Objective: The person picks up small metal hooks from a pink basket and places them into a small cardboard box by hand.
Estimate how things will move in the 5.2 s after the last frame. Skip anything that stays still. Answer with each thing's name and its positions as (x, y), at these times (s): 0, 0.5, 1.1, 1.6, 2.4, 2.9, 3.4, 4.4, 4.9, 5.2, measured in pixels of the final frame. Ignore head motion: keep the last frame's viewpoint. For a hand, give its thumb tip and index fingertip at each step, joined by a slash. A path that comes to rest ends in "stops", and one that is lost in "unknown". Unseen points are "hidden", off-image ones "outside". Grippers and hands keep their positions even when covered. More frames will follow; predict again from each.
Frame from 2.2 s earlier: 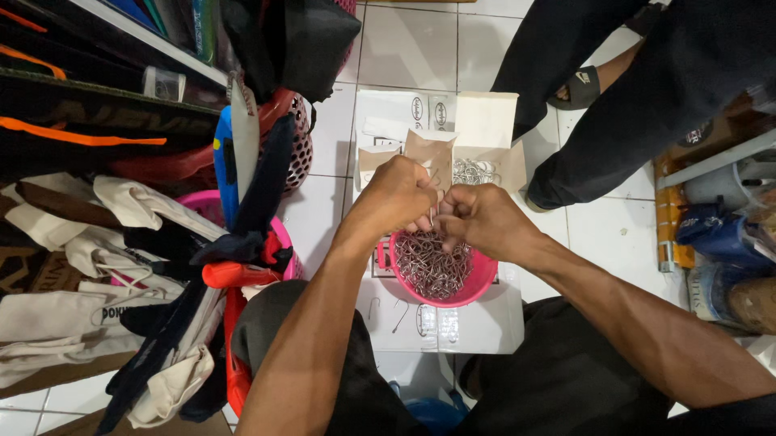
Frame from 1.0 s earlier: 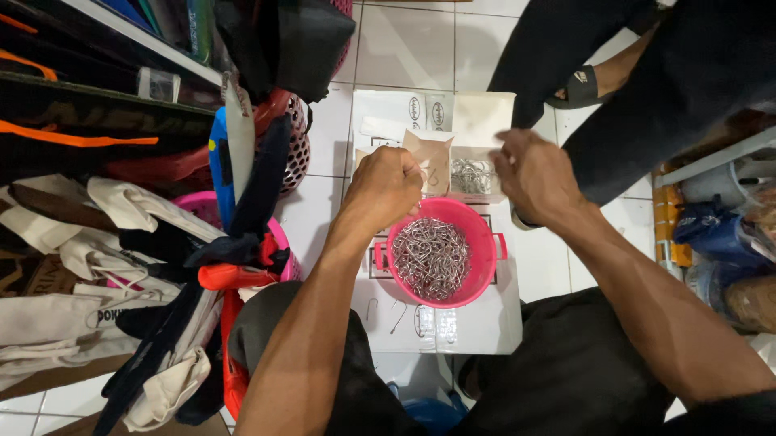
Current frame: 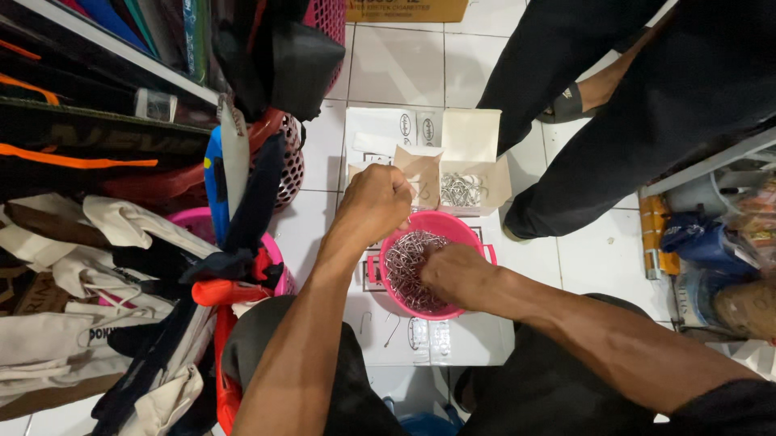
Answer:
small metal hook: hidden (425, 237) (438, 211) (438, 204) (435, 220) (439, 216) hidden hidden hidden hidden
left hand: (409, 200)/(415, 208) (419, 209)/(421, 217) (421, 196)/(429, 200) (417, 199)/(425, 200) (425, 216)/(430, 222) (419, 207)/(424, 215) (407, 197)/(411, 208) (406, 198)/(412, 211) stops
right hand: (433, 280)/(444, 287) (451, 246)/(435, 243) (449, 226)/(442, 223) (452, 215)/(443, 198) (449, 208)/(438, 203) (459, 198)/(443, 194) (475, 186)/(470, 178) (424, 274)/(433, 280) (427, 253)/(422, 260) (435, 248)/(423, 253)

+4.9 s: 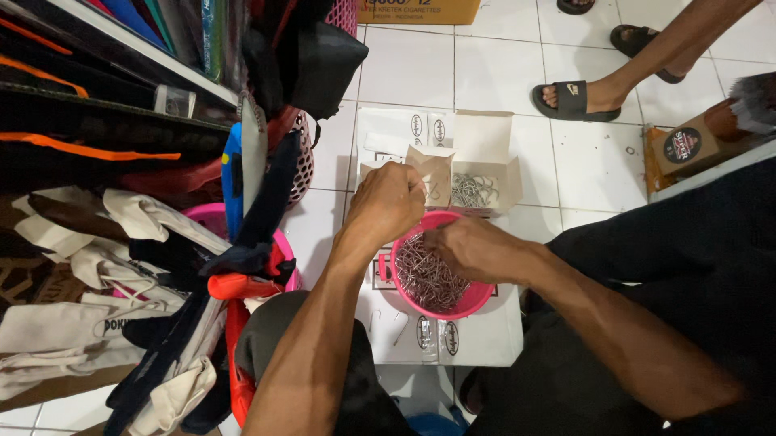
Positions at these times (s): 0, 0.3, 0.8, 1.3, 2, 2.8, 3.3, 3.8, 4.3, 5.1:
small metal hook: hidden hidden hidden hidden (426, 209) hidden hidden hidden (426, 219) (433, 224)
small metal hook: hidden (426, 254) (434, 253) (436, 229) (445, 217) hidden hidden hidden hidden hidden
left hand: (421, 195)/(424, 209) (418, 197)/(422, 212) (415, 207)/(418, 221) (423, 209)/(420, 220) (425, 206)/(427, 214) (415, 201)/(418, 211) (415, 198)/(418, 210) (412, 198)/(417, 210) (422, 209)/(426, 220) (436, 213)/(436, 223)
right hand: (438, 250)/(433, 257) (447, 245)/(434, 251) (444, 252)/(434, 258) (443, 229)/(435, 232) (460, 204)/(451, 194) (477, 215)/(467, 202) (433, 287)/(446, 293) (436, 266)/(441, 283) (457, 220)/(451, 225) (467, 210)/(457, 216)

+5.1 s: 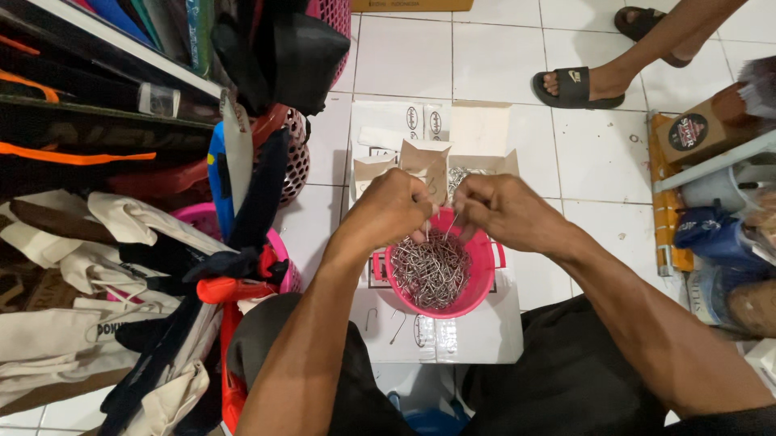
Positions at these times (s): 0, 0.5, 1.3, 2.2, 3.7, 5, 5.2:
small metal hook: (428, 223) (427, 220) (417, 211) (417, 210) (416, 213) (428, 224) (425, 223)
small metal hook: (451, 225) (503, 176) hidden hidden hidden hidden hidden
left hand: (431, 212)/(431, 221) (428, 208)/(429, 223) (417, 197)/(421, 209) (415, 196)/(418, 209) (414, 199)/(417, 211) (430, 209)/(434, 219) (426, 208)/(432, 220)
right hand: (463, 208)/(453, 214) (517, 170)/(511, 171) (431, 275)/(430, 273) (422, 273)/(434, 281) (432, 274)/(445, 280) (454, 213)/(449, 202) (460, 204)/(454, 192)

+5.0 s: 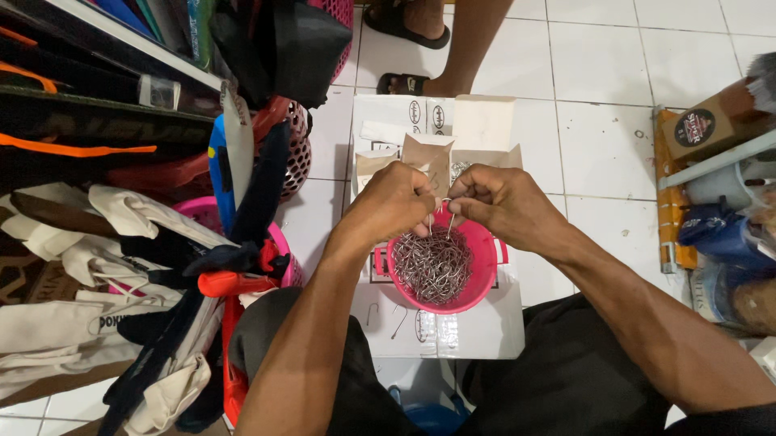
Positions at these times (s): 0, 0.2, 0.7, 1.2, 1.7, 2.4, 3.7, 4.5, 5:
small metal hook: (430, 219) (428, 218) (425, 212) hidden hidden hidden (429, 223) (426, 196) hidden
small metal hook: (450, 220) (459, 210) (502, 165) hidden hidden hidden hidden hidden hidden
small metal hook: hidden hidden hidden hidden hidden (441, 239) (438, 213) (487, 175) hidden
left hand: (433, 204)/(437, 213) (429, 203)/(434, 214) (424, 199)/(428, 209) (414, 190)/(422, 196) (417, 190)/(424, 198) (418, 191)/(422, 199) (435, 214)/(438, 220) (422, 205)/(424, 211) (415, 196)/(420, 203)
right hand: (457, 208)/(452, 197) (463, 199)/(457, 186) (508, 163)/(505, 159) (442, 276)/(449, 291) (434, 269)/(449, 278) (450, 244)/(443, 240) (452, 204)/(442, 201) (496, 178)/(487, 170) (506, 168)/(504, 171)

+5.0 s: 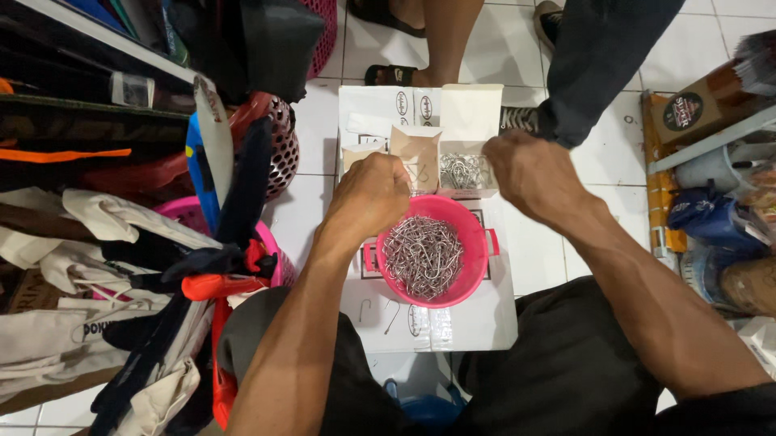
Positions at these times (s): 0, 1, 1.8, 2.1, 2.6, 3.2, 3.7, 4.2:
small metal hook: hidden hidden hidden hidden hidden (428, 205) (429, 189) (494, 145)
left hand: (402, 190)/(408, 196) (396, 185)/(404, 190) (395, 185)/(402, 193) (397, 187)/(404, 192) (394, 184)/(402, 192) (407, 190)/(414, 198) (411, 182)/(424, 187) (407, 185)/(416, 196)
right hand: (495, 157)/(493, 160) (432, 245)/(436, 255) (407, 254)/(415, 255) (394, 254)/(412, 257) (407, 264)/(409, 262) (437, 222)/(427, 216) (432, 209)/(430, 206) (498, 162)/(498, 159)

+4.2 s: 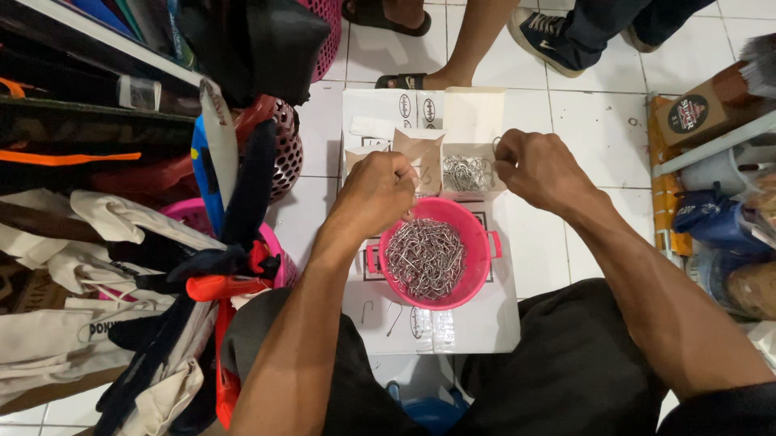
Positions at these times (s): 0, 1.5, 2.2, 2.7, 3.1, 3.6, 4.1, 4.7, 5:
small metal hook: hidden hidden hidden (428, 213) (432, 202) (436, 199) (485, 161) hidden hidden
left hand: (409, 187)/(418, 198) (411, 180)/(411, 186) (403, 181)/(413, 185) (417, 191)/(427, 200) (424, 202)/(431, 218) (425, 207)/(435, 216) (413, 202)/(420, 214) (404, 190)/(412, 206) (405, 191)/(411, 208)
right hand: (500, 164)/(500, 161) (425, 260)/(422, 257) (441, 241)/(423, 237) (445, 204)/(433, 202) (448, 197)/(439, 184) (445, 200)/(437, 188) (499, 158)/(486, 155) (450, 238)/(437, 238) (419, 266)/(432, 272)

